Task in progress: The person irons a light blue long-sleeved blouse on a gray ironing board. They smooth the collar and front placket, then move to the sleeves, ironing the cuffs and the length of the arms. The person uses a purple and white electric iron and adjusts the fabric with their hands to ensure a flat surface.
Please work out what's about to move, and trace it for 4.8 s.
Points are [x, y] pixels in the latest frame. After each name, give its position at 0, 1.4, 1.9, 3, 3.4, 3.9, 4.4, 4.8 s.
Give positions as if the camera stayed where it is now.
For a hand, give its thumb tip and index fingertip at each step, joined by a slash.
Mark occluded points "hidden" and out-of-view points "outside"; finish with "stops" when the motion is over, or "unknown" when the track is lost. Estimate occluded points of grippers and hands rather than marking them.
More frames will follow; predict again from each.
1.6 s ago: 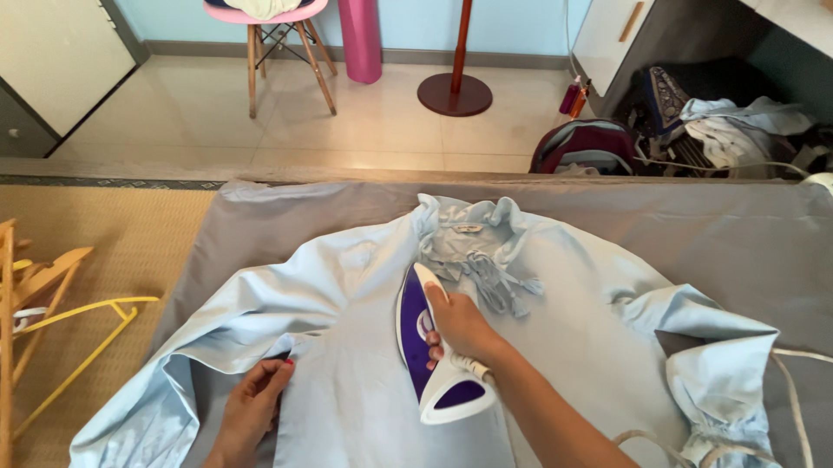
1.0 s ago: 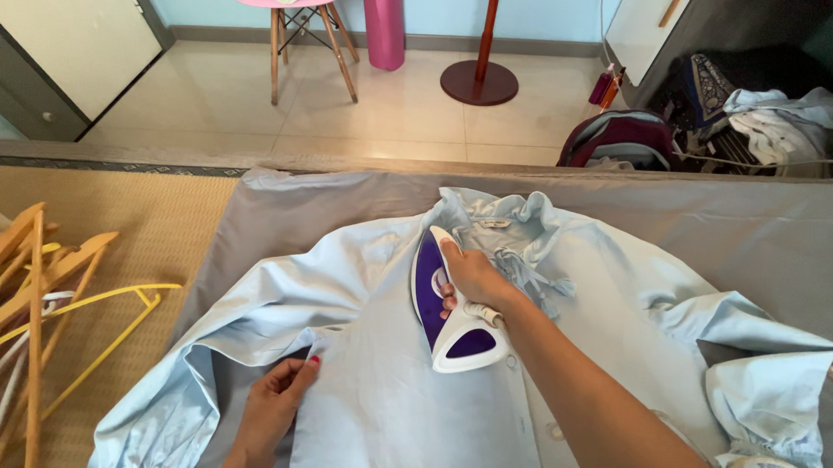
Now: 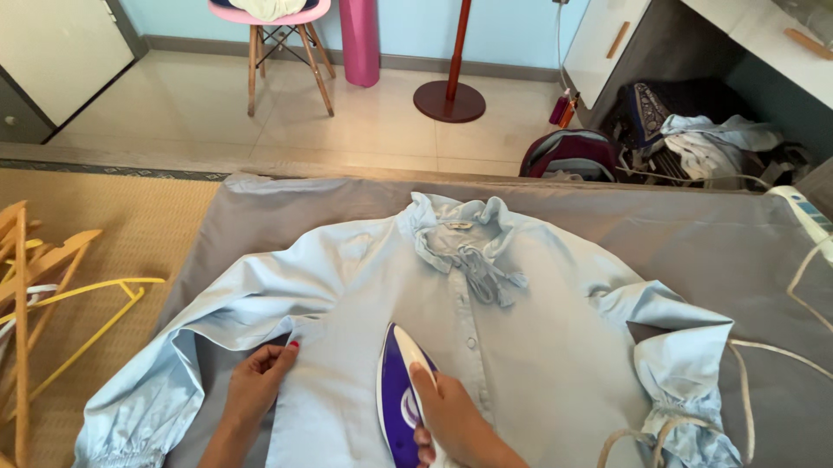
purple and white electric iron: [411, 406] [387, 354] [377, 413] [350, 413] [345, 418] [323, 460] [314, 438] [316, 436]
left hand: [294, 350]/[298, 360] [291, 350]/[295, 361] [296, 361]/[292, 383] [292, 361]/[291, 378] [290, 362]/[291, 367] [285, 345]/[288, 338] [266, 348]/[272, 344] [263, 413]/[269, 421]
right hand: [413, 372]/[417, 407] [376, 292]/[373, 324] [368, 350]/[369, 386] [336, 345]/[340, 384] [331, 352]/[332, 392] [309, 423]/[314, 461] [295, 380]/[302, 423] [296, 368]/[302, 412]

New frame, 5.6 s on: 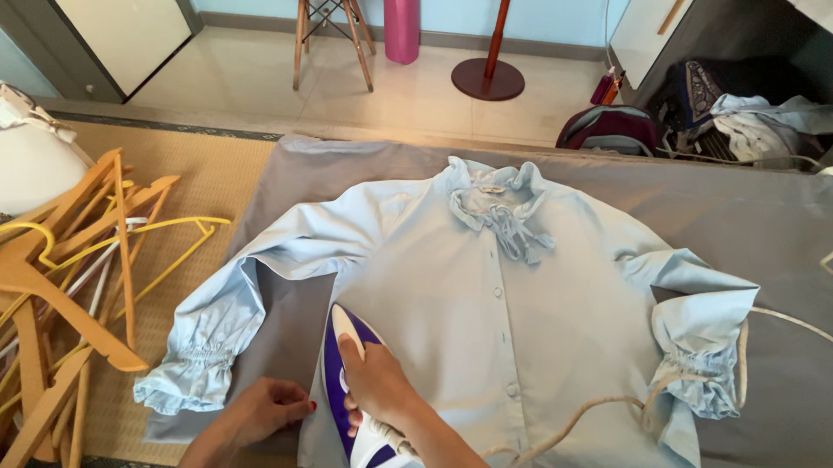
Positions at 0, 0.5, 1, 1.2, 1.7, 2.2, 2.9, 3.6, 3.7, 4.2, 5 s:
purple and white electric iron: [361, 393] [362, 354] [358, 342] [361, 343] [364, 344] [364, 387] [367, 435] [347, 433] [354, 438] [431, 441] [391, 450]
left hand: [312, 408]/[306, 418] [303, 428]/[300, 438] [302, 424]/[298, 428] [302, 424]/[300, 423] [301, 438]/[287, 448] [299, 460]/outside outside outside outside [276, 432]/[275, 436] [260, 409]/[263, 422]
right hand: [344, 335]/[350, 375] [343, 294]/[348, 333] [339, 285]/[347, 325] [340, 284]/[348, 326] [341, 284]/[351, 324] [333, 336]/[349, 375] [334, 390]/[353, 430] [306, 391]/[330, 429] [315, 399]/[336, 433] [407, 428]/[455, 449] [362, 449]/outside

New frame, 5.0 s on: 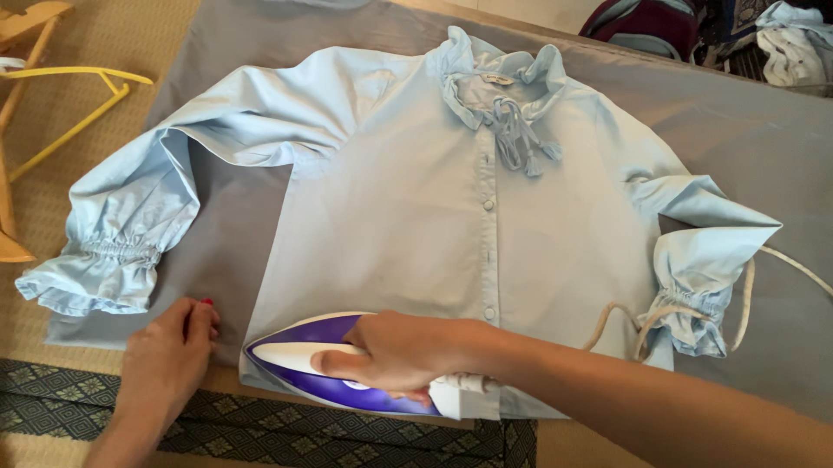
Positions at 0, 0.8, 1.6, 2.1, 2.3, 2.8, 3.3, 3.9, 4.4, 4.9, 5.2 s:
purple and white electric iron: [354, 364] [435, 386] [433, 378] [447, 366] [441, 356] [444, 361] [430, 347] [435, 310] [432, 332] [434, 328] [416, 359]
left hand: [206, 305]/[212, 319] [255, 317]/[241, 334] [266, 289]/[250, 303] [267, 287]/[250, 302] [267, 286]/[251, 301] [271, 285]/[256, 301] [272, 254]/[255, 269] [273, 252]/[257, 269] [273, 252]/[258, 265] [272, 266]/[254, 284] [270, 266]/[254, 284]
right hand: [320, 362]/[374, 390] [416, 379]/[467, 410] [414, 340]/[451, 391] [437, 349]/[438, 383] [433, 337]/[435, 364] [449, 332]/[436, 355] [449, 301]/[430, 326] [460, 255]/[437, 279] [458, 280]/[437, 303] [448, 274]/[435, 306] [414, 327]/[411, 360]

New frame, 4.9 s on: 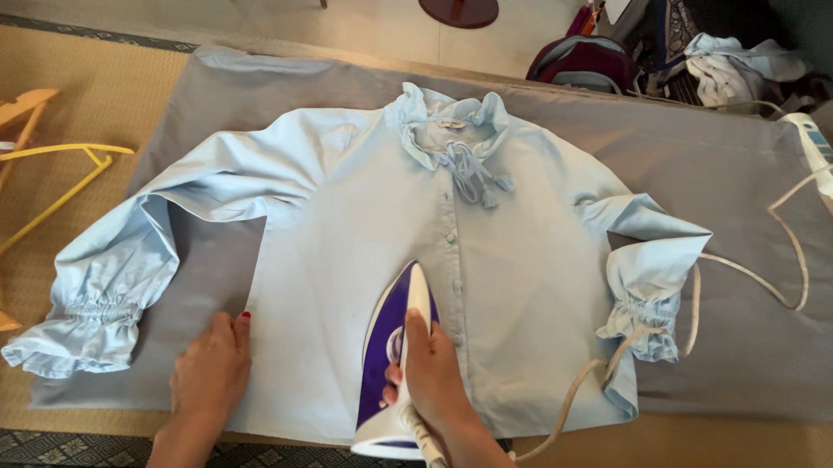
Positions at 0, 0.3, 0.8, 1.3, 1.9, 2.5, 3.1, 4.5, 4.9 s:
purple and white electric iron: [404, 364] [388, 396] [340, 362] [311, 306] [308, 311] [350, 312] [365, 256] [423, 197] [425, 196]
light blue long-sleeved blouse: [440, 254] [441, 258] [443, 261] [447, 263] [446, 261] [445, 262] [449, 256] [482, 238] [485, 236]
left hand: [246, 320]/[230, 340] [245, 320]/[230, 339] [242, 322]/[231, 339] [244, 326]/[233, 342] [244, 327]/[234, 343] [244, 328]/[234, 342] [245, 326]/[235, 340] [358, 136]/[349, 128] [350, 126]/[348, 122]
right hand: [412, 311]/[403, 342] [383, 365]/[384, 398] [326, 311]/[333, 350] [292, 240]/[292, 283] [281, 249]/[288, 292] [328, 251]/[335, 286] [348, 196]/[348, 228] [417, 142]/[413, 174] [418, 144]/[410, 170]

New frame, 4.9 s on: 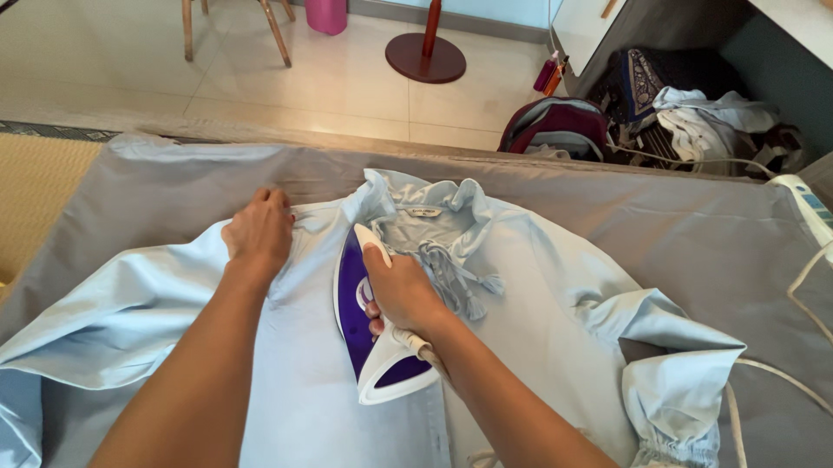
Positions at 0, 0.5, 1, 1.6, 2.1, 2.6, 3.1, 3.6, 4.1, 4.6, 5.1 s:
purple and white electric iron: [379, 317] [376, 306] [357, 277] [345, 327] [325, 293] [330, 288] [371, 282] [375, 279] [383, 279] [375, 284] [377, 318]
light blue long-sleeved blouse: [462, 338] [459, 332] [433, 347] [443, 341] [419, 351] [413, 354] [435, 371] [433, 378] [436, 382] [430, 381] [434, 397]
left hand: [288, 213]/[286, 208] [272, 206]/[264, 208] [273, 218]/[257, 217] [255, 206]/[246, 211] [258, 209]/[253, 220] [269, 229]/[249, 210] [258, 271]/[259, 247] [259, 271]/[262, 248] [257, 274]/[263, 252] stops
right hand: [367, 249]/[358, 281] [361, 242]/[362, 278] [339, 210]/[348, 252] [322, 259]/[331, 303] [306, 225]/[309, 265] [305, 215]/[314, 266] [344, 222]/[370, 268] [340, 240]/[383, 238] [343, 241]/[394, 239] [346, 232]/[382, 271] [330, 277]/[391, 316]

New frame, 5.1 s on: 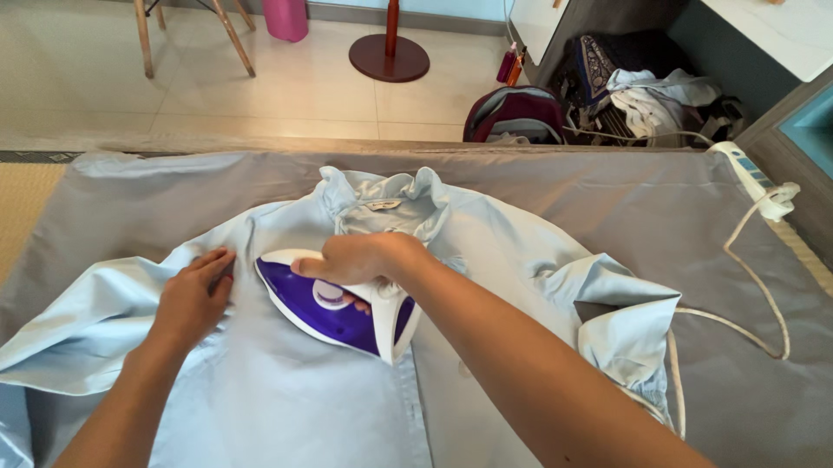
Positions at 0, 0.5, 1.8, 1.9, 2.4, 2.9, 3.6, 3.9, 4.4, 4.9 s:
purple and white electric iron: [341, 302] [337, 384] [348, 428] [349, 439] [350, 427] outside outside outside [471, 453] [471, 436]
light blue long-sleeved blouse: [404, 371] [416, 359] [406, 373] [402, 373] [408, 377] [391, 367] [386, 366] stops
left hand: [227, 278]/[233, 255] [215, 340]/[221, 317] [159, 384]/[153, 390] [157, 385]/[152, 390] [153, 394]/[147, 406] [157, 461]/[147, 466] [144, 467]/outside [175, 454]/[170, 457] [401, 456]/[400, 448] outside/[401, 456]
right hand: [292, 268]/[354, 299] [303, 344]/[315, 369] [335, 360]/[339, 400] [345, 378]/[347, 416] [350, 345]/[346, 390] [326, 430]/outside outside [404, 454]/[401, 467] [487, 455]/[476, 447] [445, 365]/[457, 412]

